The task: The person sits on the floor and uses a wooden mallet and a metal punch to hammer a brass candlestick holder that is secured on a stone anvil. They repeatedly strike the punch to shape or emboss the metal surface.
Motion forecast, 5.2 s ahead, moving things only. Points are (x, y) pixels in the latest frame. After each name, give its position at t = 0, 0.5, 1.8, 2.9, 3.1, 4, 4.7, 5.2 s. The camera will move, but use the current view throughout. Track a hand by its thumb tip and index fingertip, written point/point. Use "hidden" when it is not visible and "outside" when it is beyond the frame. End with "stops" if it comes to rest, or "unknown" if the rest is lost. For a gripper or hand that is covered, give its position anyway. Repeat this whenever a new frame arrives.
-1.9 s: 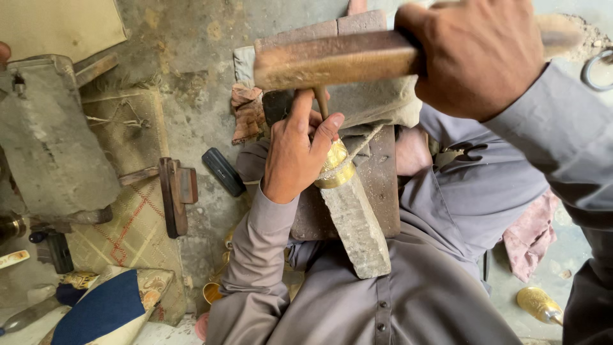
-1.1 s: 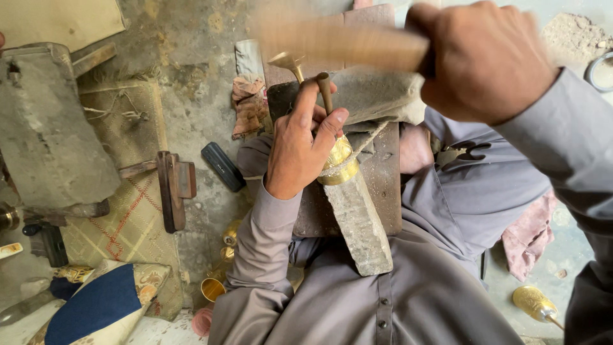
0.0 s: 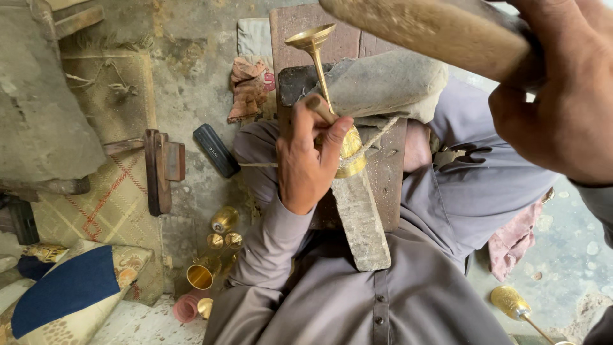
wooden mallet: (488, 46) (477, 18) (438, 3) (369, 47) outside (359, 32) outside (339, 18)
metal punch: (328, 115) (320, 114) (310, 116) (308, 118) (303, 115) (304, 118) (302, 117) (297, 120)
left hand: (347, 118)/(326, 103) (340, 115)/(322, 104) (325, 118)/(308, 97) (323, 119)/(306, 108) (319, 120)/(303, 100) (317, 118)/(305, 103) (314, 120)/(307, 115) (308, 123)/(302, 106)
right hand: (515, 74)/outside (482, 45)/outside (458, 28)/(384, 6) (431, 30)/(361, 11) (400, 42)/outside (436, 10)/outside (407, 7)/outside (405, 9)/outside

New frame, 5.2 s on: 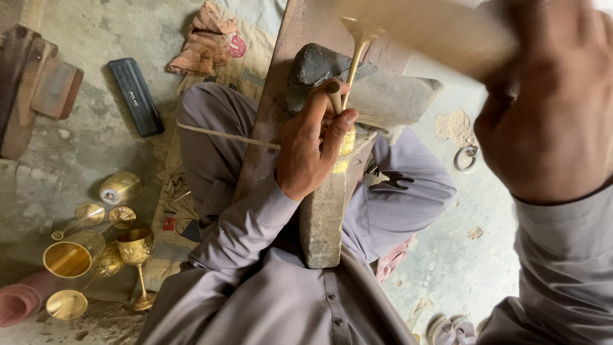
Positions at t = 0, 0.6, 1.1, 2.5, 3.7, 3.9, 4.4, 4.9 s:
wooden mallet: (469, 40) (452, 70) (493, 169) (446, 207) (507, 161) (484, 162) (522, 171) (532, 184)
metal punch: (337, 103) (336, 109) (176, 138) (338, 124) (329, 150) hidden hidden hidden
long-stemmed brass goblet: (347, 96) (347, 96) (347, 96) (407, 134) (469, 162) stops
left hand: (351, 112)/(346, 92) (353, 111)/(340, 115) (192, 133)/(170, 124) (364, 124)/(339, 119) (353, 138)/(338, 134) (338, 137)/(333, 144) (316, 124)/(318, 113) (353, 144)/(346, 141)
right hand: (519, 66)/(505, 13) (515, 73)/(496, 53) (454, 189)/(469, 186) (427, 206)/(431, 207) (558, 142)/(559, 119) (536, 142)/(541, 114) (516, 162)/(535, 144) (516, 170)/(541, 141)

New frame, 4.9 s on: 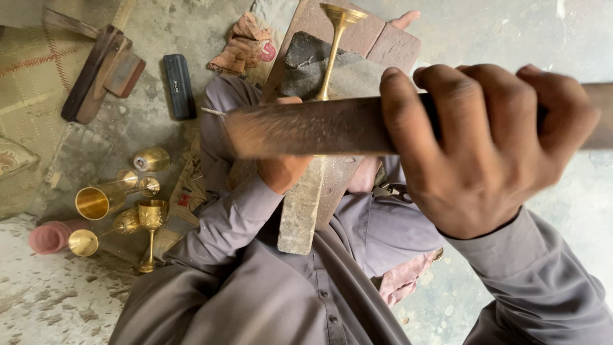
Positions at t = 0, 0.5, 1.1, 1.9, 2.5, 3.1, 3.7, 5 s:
wooden mallet: (412, 123) (426, 119) (356, 167) (442, 141) (473, 86) (429, 102) (429, 95) (501, 203)
metal punch: hidden hidden (302, 128) (329, 119) (354, 110) (346, 101) (352, 108) (259, 108)
left hand: (319, 123)/(313, 119) (314, 130)/(312, 119) (321, 131)/(313, 125) (326, 123)/(318, 123) (364, 120)/(359, 97) (359, 111)/(349, 99) (361, 124)/(353, 108) (272, 113)/(261, 105)
right hand: (399, 109)/(408, 76) (435, 107)/(437, 83) (422, 119)/(429, 90) (450, 128)/(459, 106) (445, 127)/(482, 125) (466, 133)/(483, 122) (468, 126)/(470, 100) (453, 218)/(473, 215)

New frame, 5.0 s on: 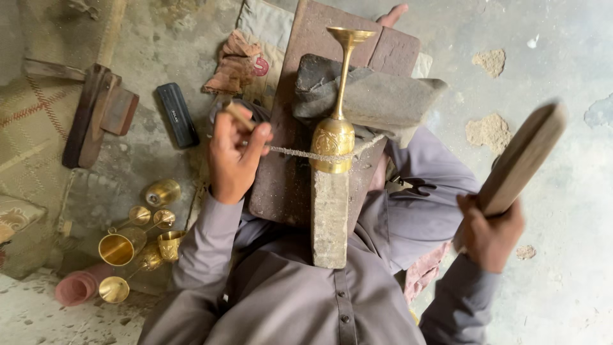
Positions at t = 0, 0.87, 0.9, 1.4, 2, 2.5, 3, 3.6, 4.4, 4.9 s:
wooden mallet: (510, 172) (450, 260) (454, 265) outside (499, 282) (479, 197) (465, 198) (458, 162) (454, 176) (458, 186)
metal punch: (247, 123) (309, 128) (315, 123) (320, 106) (292, 107) (313, 124) (384, 135) (382, 145) (379, 149) (378, 151)
long-stemmed brass goblet: (339, 105) (339, 116) (339, 117) (334, 130) (339, 119) stops
thin rope: (299, 153) (325, 132) (323, 130) (331, 117) (286, 136) stops
left hand: (262, 125)/(249, 119) (321, 147)/(312, 127) (322, 146)/(311, 125) (327, 126)/(318, 116) (305, 127)/(294, 115) (329, 139)/(320, 126) (387, 157)/(379, 132) (376, 163)/(382, 137) (372, 169)/(380, 138) (371, 171)/(377, 142)
right hand: (464, 195)/(483, 188) (412, 264)/(416, 260) (414, 268)/(417, 264) (439, 344)/(447, 338) (456, 269)/(457, 268) (459, 213)/(476, 216) (439, 214)/(462, 206) (448, 192)/(465, 166) (445, 207)/(457, 183) (452, 210)/(460, 188)

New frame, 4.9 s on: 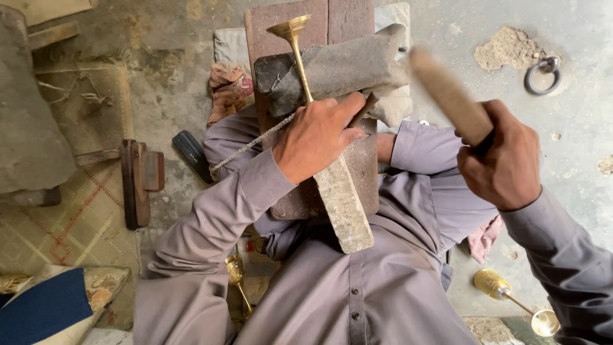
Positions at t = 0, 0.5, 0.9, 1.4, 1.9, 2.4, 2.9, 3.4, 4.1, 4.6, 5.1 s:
wooden mallet: (465, 115) (465, 126) (463, 126) (473, 111) (474, 118) (475, 116) (487, 117) (472, 139) (477, 140) (399, 160) (371, 120)
metal punch: (362, 112) (365, 121) (362, 126) (363, 126) (362, 128) (359, 134) (353, 139) (354, 139) (349, 149) (299, 148) (296, 153)
long-stemmed brass goblet: (308, 94) (308, 94) (308, 94) (308, 94) (308, 94) (308, 94) (308, 94) (308, 94) (308, 94) (308, 94) (302, 109)
left hand: (364, 135)/(357, 102) (367, 140)/(362, 112) (364, 145)/(358, 118) (362, 148)/(356, 119) (363, 149)/(357, 120) (359, 156)/(353, 128) (357, 157)/(356, 129) (355, 158)/(351, 133) (349, 167)/(360, 138) (311, 157)/(302, 153) (324, 161)/(306, 145)
right hand: (468, 144)/(467, 116) (490, 144)/(488, 115) (483, 137)/(481, 117) (471, 147)/(474, 127) (479, 147)/(481, 118) (486, 133)/(489, 118) (471, 135)/(481, 115) (498, 144)/(490, 128) (476, 132)/(483, 121) (371, 187)/(376, 164) (352, 152)/(354, 137)

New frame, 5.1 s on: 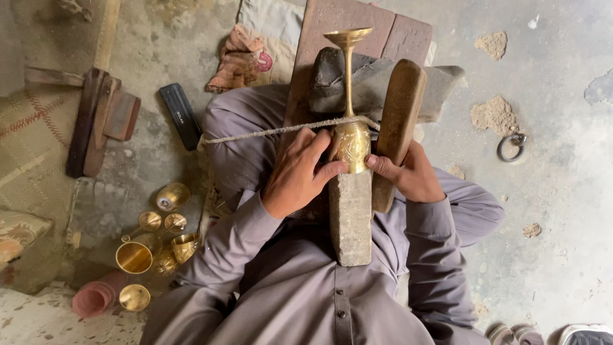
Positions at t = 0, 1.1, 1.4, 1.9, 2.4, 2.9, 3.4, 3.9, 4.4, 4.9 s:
wooden mallet: (397, 134) (517, 123) (515, 124) (496, 146) (524, 118) (502, 149) (536, 129) (541, 148) (505, 164) (547, 148)
metal punch: (319, 146) (393, 125) (396, 125) (396, 129) (399, 130) (400, 131) (397, 138) (399, 143) stops
left hand: (347, 163)/(331, 140) (389, 149)/(393, 121) (389, 147)/(389, 120) (390, 150)/(392, 123) (388, 153)/(397, 120) (395, 154)/(405, 117) (394, 158)/(396, 127) (391, 161)/(393, 134) stops
right hand: (370, 160)/(372, 144) (506, 172)/(527, 125) (506, 173)/(509, 128) (508, 175)/(520, 125) (515, 172)/(516, 126) (514, 178)/(516, 131) (522, 182)/(527, 141) (520, 177)/(538, 145) (522, 190)/(527, 145) (536, 187)/(535, 155)

